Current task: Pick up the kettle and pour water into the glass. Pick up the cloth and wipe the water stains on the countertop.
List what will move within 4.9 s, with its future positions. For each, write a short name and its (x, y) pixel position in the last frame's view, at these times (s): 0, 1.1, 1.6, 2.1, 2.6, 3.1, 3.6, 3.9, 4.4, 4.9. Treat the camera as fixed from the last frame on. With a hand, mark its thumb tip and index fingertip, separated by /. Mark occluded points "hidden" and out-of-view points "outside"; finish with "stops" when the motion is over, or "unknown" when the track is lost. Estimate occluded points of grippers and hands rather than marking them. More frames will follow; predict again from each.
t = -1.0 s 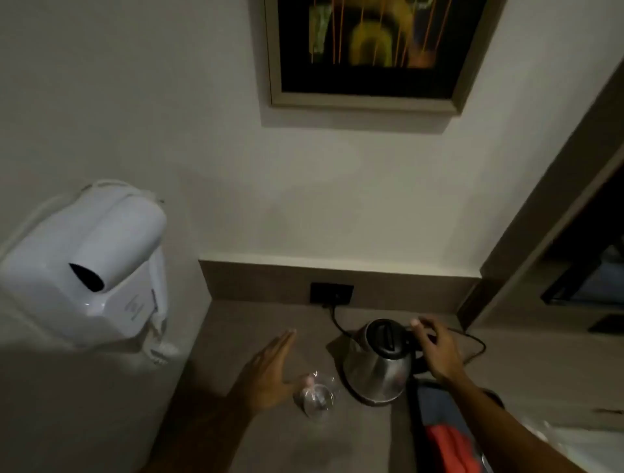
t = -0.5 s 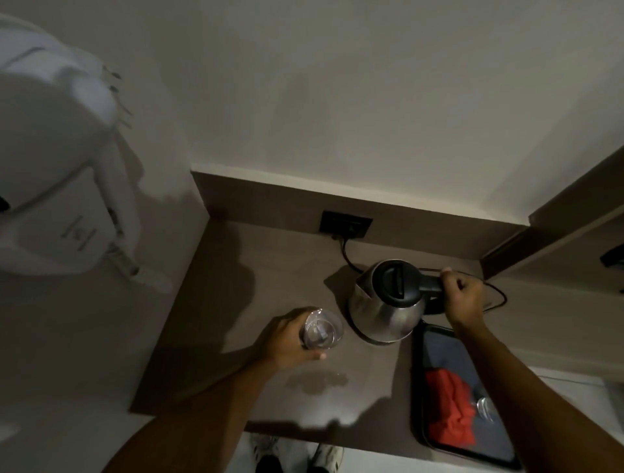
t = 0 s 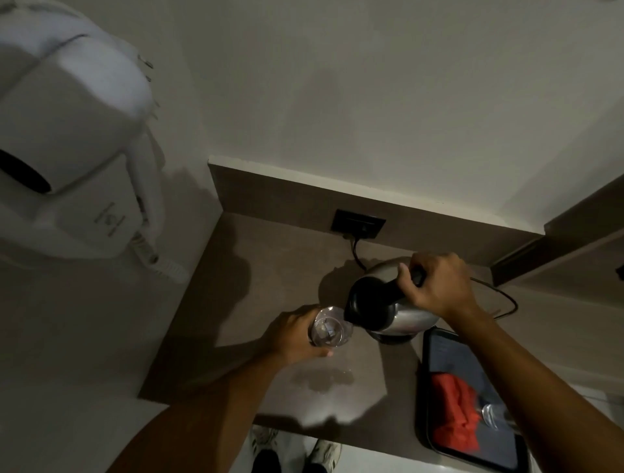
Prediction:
steel electric kettle with black handle: (392, 303) (406, 311) (411, 310) (410, 310) (398, 306) (404, 299) stops
red cloth: (455, 412) (455, 412) (455, 412) (455, 412) (455, 412) (455, 412) (455, 412) (448, 391) (389, 373) (297, 368)
left hand: (336, 354)/(328, 307) (335, 355)/(327, 308) (334, 354)/(325, 308) (334, 354)/(325, 310) (335, 355)/(325, 307) (335, 355)/(327, 306) (335, 355)/(327, 307) (333, 355)/(326, 307) (275, 338)/(263, 306) (262, 343)/(259, 313)
right hand: (401, 263)/(415, 281) (382, 258)/(414, 277) (379, 260)/(412, 275) (378, 260)/(413, 276) (424, 260)/(430, 282) (470, 285)/(462, 297) (471, 311)/(489, 306) (435, 400)/(455, 385) (384, 388)/(396, 365) (276, 391)/(297, 365)

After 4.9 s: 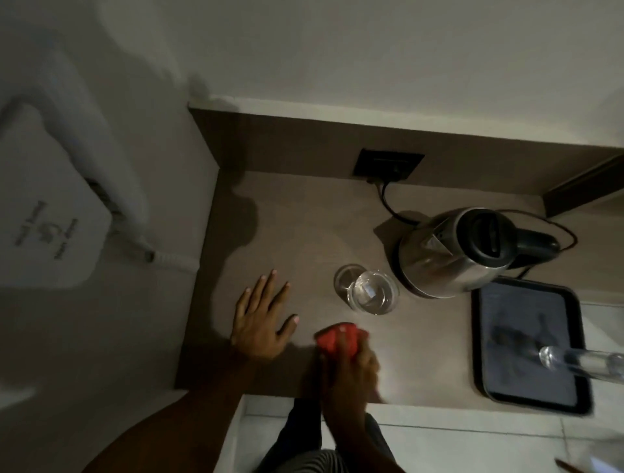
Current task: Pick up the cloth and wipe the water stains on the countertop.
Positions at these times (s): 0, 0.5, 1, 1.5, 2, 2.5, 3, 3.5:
red cloth: (340, 340) (424, 330) (426, 324) (344, 348) (316, 338) (417, 328) (355, 357) (328, 381)
right hand: (319, 363)/(338, 334) (409, 339)/(430, 321) (417, 335)/(430, 313) (349, 378)/(340, 341) (299, 347)/(320, 330) (403, 342)/(424, 320) (355, 387)/(354, 343) (313, 389)/(319, 370)

